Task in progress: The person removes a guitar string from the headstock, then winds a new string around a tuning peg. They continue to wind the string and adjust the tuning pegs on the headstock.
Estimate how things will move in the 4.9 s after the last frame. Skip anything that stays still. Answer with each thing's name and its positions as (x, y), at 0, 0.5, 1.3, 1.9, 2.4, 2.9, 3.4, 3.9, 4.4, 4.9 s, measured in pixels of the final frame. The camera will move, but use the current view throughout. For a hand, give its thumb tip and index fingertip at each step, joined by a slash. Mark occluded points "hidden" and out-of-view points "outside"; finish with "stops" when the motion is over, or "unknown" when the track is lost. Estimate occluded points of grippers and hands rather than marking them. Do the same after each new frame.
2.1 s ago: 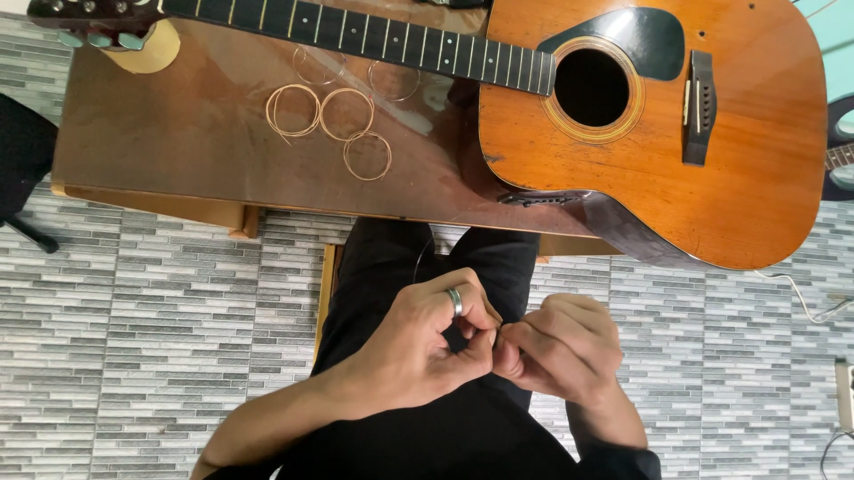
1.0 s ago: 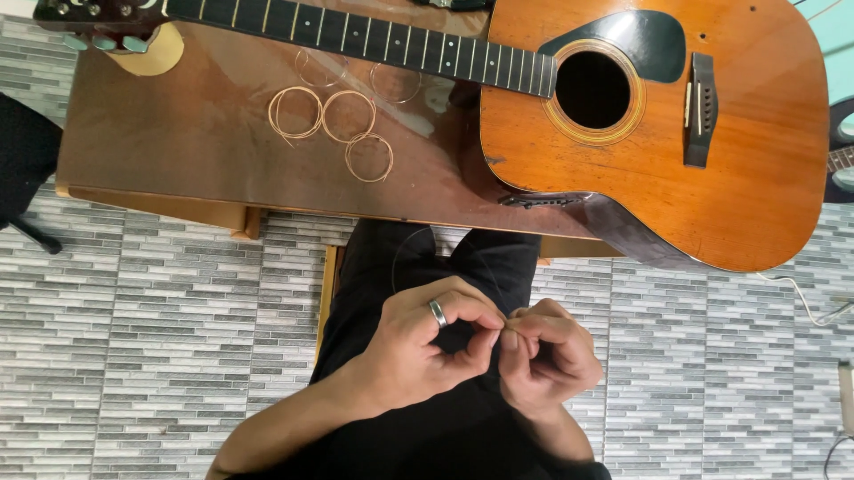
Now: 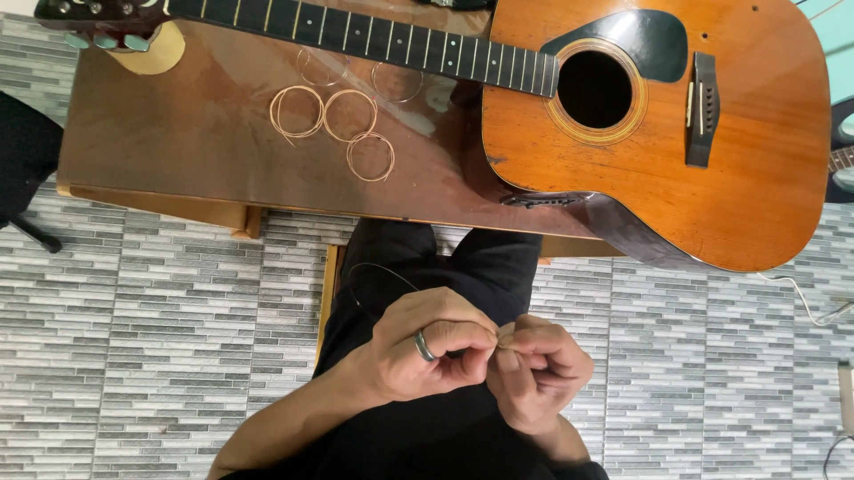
thin metal guitar string: (416, 291) (477, 333) (473, 305) (496, 281) (492, 279) (499, 265) (495, 264) (482, 263) (469, 257) (467, 262)
left hand: (496, 337)/(489, 340) (476, 325)/(468, 319) (456, 282)/(469, 261) (459, 260)/(464, 265) (494, 235)/(511, 241) (489, 252)/(494, 290) (491, 264)/(501, 258) (476, 243)/(481, 251) (467, 234)/(470, 239) (471, 239)/(475, 247)
right hand: (502, 342)/(506, 347) (484, 361)/(491, 366) (517, 299)/(514, 304) (573, 323)/(550, 313) (505, 310)/(494, 303) (530, 244)/(515, 239) (513, 245)/(502, 248) (488, 267)/(499, 250) (477, 264)/(506, 252) (476, 260)/(476, 258)

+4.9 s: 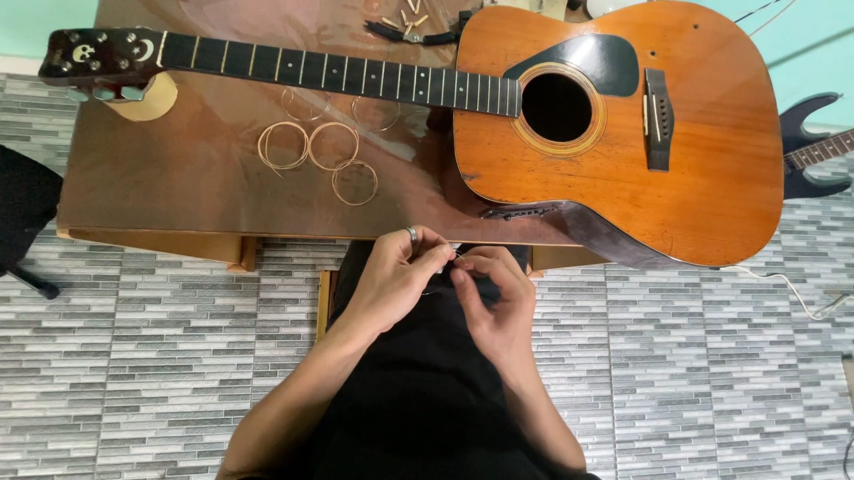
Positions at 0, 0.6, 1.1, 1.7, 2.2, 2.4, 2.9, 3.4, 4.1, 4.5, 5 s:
left hand: (450, 249)/(454, 256) (454, 247)/(458, 269) (463, 249)/(466, 263) (450, 240)/(456, 262) (454, 251)/(455, 273) (453, 248)/(455, 271) (449, 245)/(453, 267) (462, 253)/(458, 272) (454, 262)/(460, 284) (450, 252)/(455, 271) (453, 264)/(453, 287)
right hand: (455, 268)/(455, 266) (467, 256)/(465, 247) (465, 275)/(455, 266) (493, 263)/(501, 258) (482, 258)/(475, 255) (470, 263)/(473, 258) (470, 260)/(475, 257) (471, 263)/(466, 264) (467, 257)/(466, 254) (465, 264)/(468, 250) (483, 273)/(470, 266)

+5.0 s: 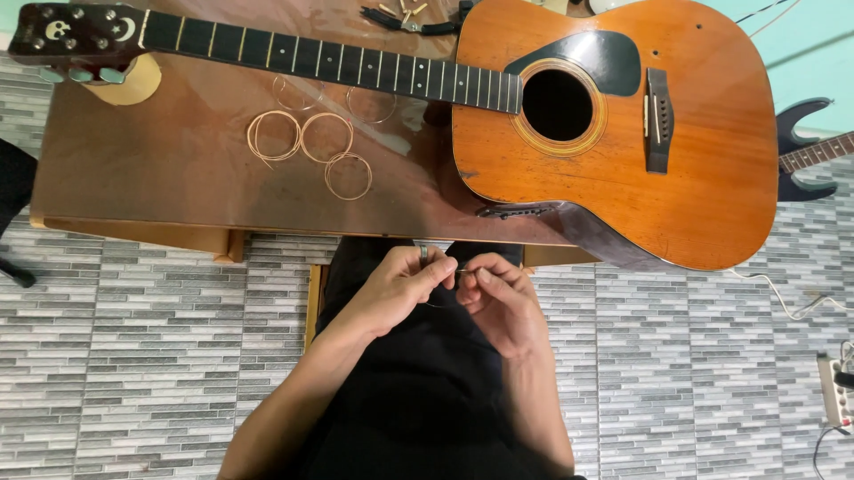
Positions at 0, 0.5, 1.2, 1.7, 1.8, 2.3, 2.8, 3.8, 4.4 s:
left hand: (452, 264)/(451, 288) (449, 252)/(454, 268) (458, 258)/(463, 277) (448, 244)/(455, 263) (446, 247)/(453, 266) (457, 258)/(456, 269) (455, 277)/(455, 290) (447, 275)/(448, 273) (437, 258)/(437, 257)
right hand: (481, 274)/(468, 266) (470, 265)/(468, 263) (464, 280)/(460, 279) (462, 268)/(468, 252) (464, 268)/(470, 251) (476, 260)/(471, 261) (467, 274)/(464, 277) (464, 272)/(459, 270) (457, 270)/(463, 262)

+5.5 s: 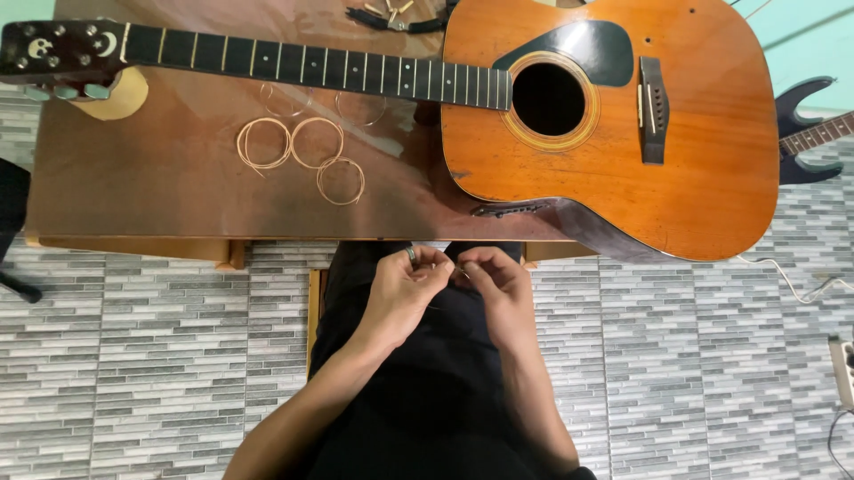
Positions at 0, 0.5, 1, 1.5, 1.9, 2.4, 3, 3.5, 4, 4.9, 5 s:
thin metal guitar string: (447, 280) (441, 281) (440, 288) (441, 288) (447, 283) (448, 283) (447, 277) (447, 271) (447, 273) (376, 227) (352, 226)
left hand: (452, 270)/(453, 268) (452, 268)/(454, 265) (447, 273)/(450, 275) (452, 276)/(453, 277) (456, 280)/(457, 281) (473, 281)/(473, 278) (454, 270)/(452, 267) (451, 265)/(447, 266) (457, 272)/(454, 270) (347, 202)/(360, 209) (325, 202)/(341, 209)
right hand: (467, 264)/(460, 258) (456, 274)/(451, 274) (452, 285)/(452, 282) (453, 278)/(453, 278) (466, 274)/(463, 277) (469, 264)/(465, 275) (456, 272)/(470, 258) (463, 265)/(477, 256) (458, 272)/(460, 272) (400, 303)/(392, 296) (403, 302)/(399, 299)

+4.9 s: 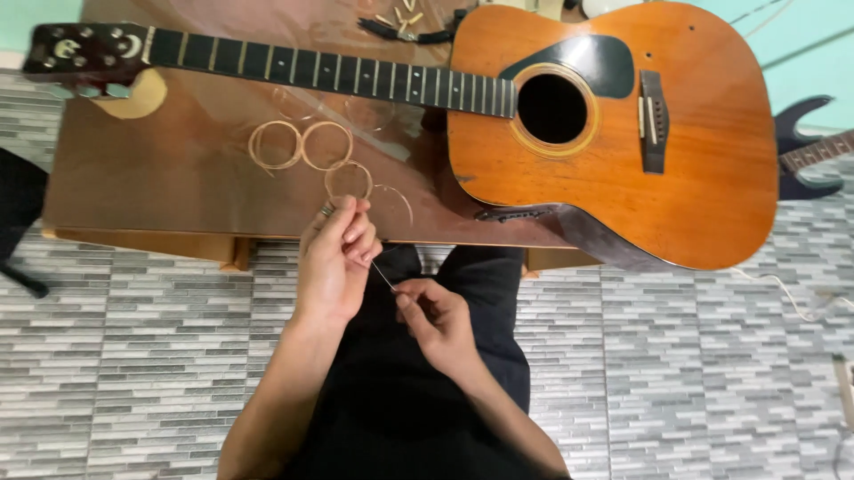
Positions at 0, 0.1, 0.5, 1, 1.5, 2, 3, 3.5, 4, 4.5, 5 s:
thin metal guitar string: (380, 224) (357, 222) (337, 239) (389, 248) (391, 249) (412, 263) (415, 271) (414, 260) (351, 219) (422, 263) (418, 275)
left hand: (353, 198)/(365, 205) (331, 198)/(346, 205) (308, 211)/(321, 218) (372, 232)/(385, 237) (374, 224)/(386, 234) (401, 242)/(412, 257) (410, 240)/(420, 263) (407, 239)/(420, 243) (324, 198)/(335, 202) (403, 244)/(416, 253) (418, 243)/(425, 272)
right hand: (401, 299)/(393, 292) (404, 298)/(400, 296) (462, 260)/(464, 261) (389, 260)/(384, 250) (394, 270)/(401, 259) (426, 242)/(428, 236) (430, 243)/(425, 246) (436, 233)/(432, 227) (438, 290)/(428, 292) (455, 238)/(458, 239) (424, 258)/(424, 256)

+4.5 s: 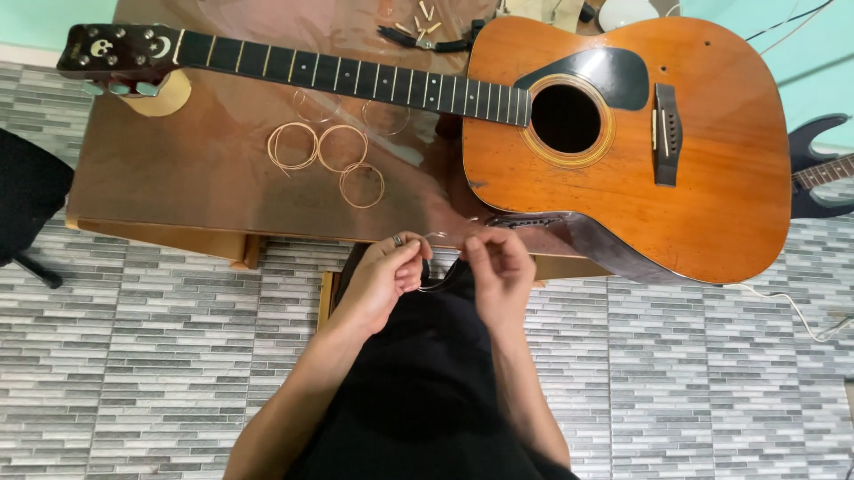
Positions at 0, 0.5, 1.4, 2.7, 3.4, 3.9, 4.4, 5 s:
thin metal guitar string: (435, 261) (431, 272) (441, 266) (435, 276) stops
left hand: (418, 242)/(430, 251) (433, 242)/(438, 271) (435, 251)/(434, 253) (435, 245)/(433, 241) (436, 255)/(440, 245) (444, 273)/(453, 260) (439, 259)/(442, 254) (436, 253)/(444, 260)
right hand: (470, 238)/(472, 239) (439, 256)/(438, 254) (449, 252)/(449, 255) (452, 261)/(450, 269) (457, 254)/(457, 256) (453, 265)/(452, 274) (457, 258)/(457, 263) (452, 260)/(451, 259)

